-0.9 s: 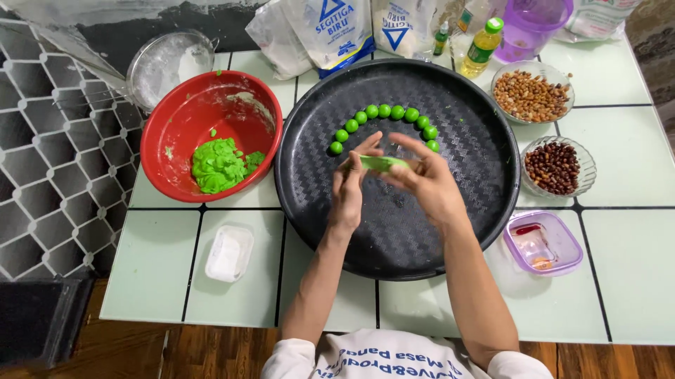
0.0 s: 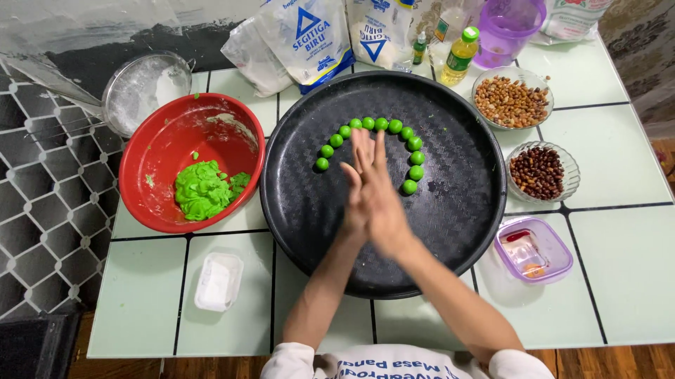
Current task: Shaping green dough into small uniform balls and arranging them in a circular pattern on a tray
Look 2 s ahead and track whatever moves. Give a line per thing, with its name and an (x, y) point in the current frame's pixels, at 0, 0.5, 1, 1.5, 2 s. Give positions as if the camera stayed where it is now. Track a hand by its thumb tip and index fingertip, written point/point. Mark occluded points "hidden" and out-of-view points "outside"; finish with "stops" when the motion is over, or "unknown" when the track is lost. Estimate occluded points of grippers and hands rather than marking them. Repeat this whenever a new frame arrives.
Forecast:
left hand: (363, 171)/(377, 143) (340, 203)/(376, 152) (380, 199)/(394, 170) (383, 208)/(386, 167) (348, 198)/(325, 154)
right hand: (391, 170)/(380, 136) (366, 146)/(383, 104) (389, 144)/(389, 100) (385, 182)/(390, 123) (363, 194)/(397, 117)

